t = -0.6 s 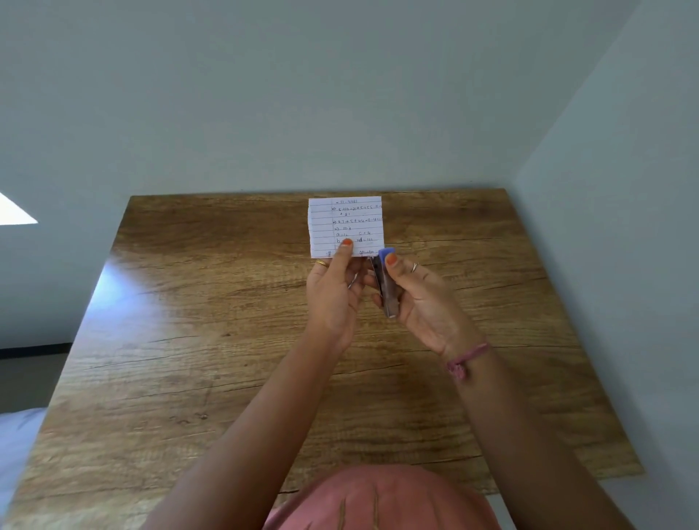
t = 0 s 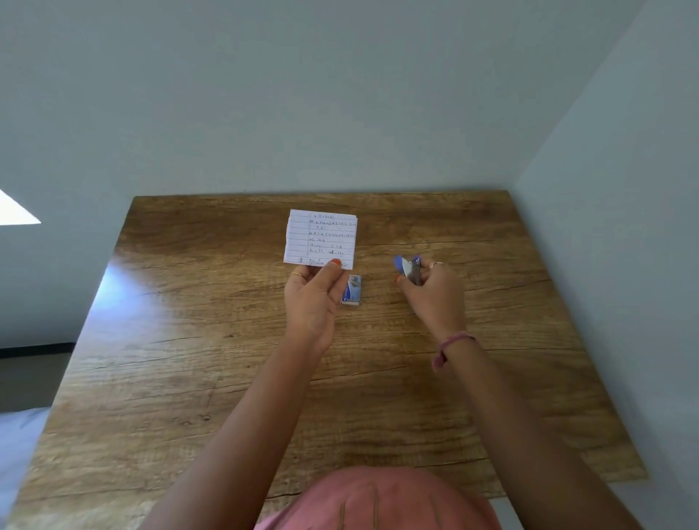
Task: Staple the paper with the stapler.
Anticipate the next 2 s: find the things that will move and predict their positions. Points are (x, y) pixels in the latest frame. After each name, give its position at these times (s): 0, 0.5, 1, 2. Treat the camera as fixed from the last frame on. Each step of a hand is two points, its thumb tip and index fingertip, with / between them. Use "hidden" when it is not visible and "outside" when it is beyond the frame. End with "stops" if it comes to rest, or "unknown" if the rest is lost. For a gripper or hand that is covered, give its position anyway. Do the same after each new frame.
folded lined paper with handwriting: (321, 239) (318, 243) (322, 255) (296, 288)
left hand: (339, 266)/(334, 255) (333, 266)/(328, 259) (337, 274)/(336, 262) (287, 306)/(269, 309)
right hand: (398, 274)/(407, 275) (392, 276)/(415, 272) (354, 262)/(355, 252) (379, 309)/(373, 292)

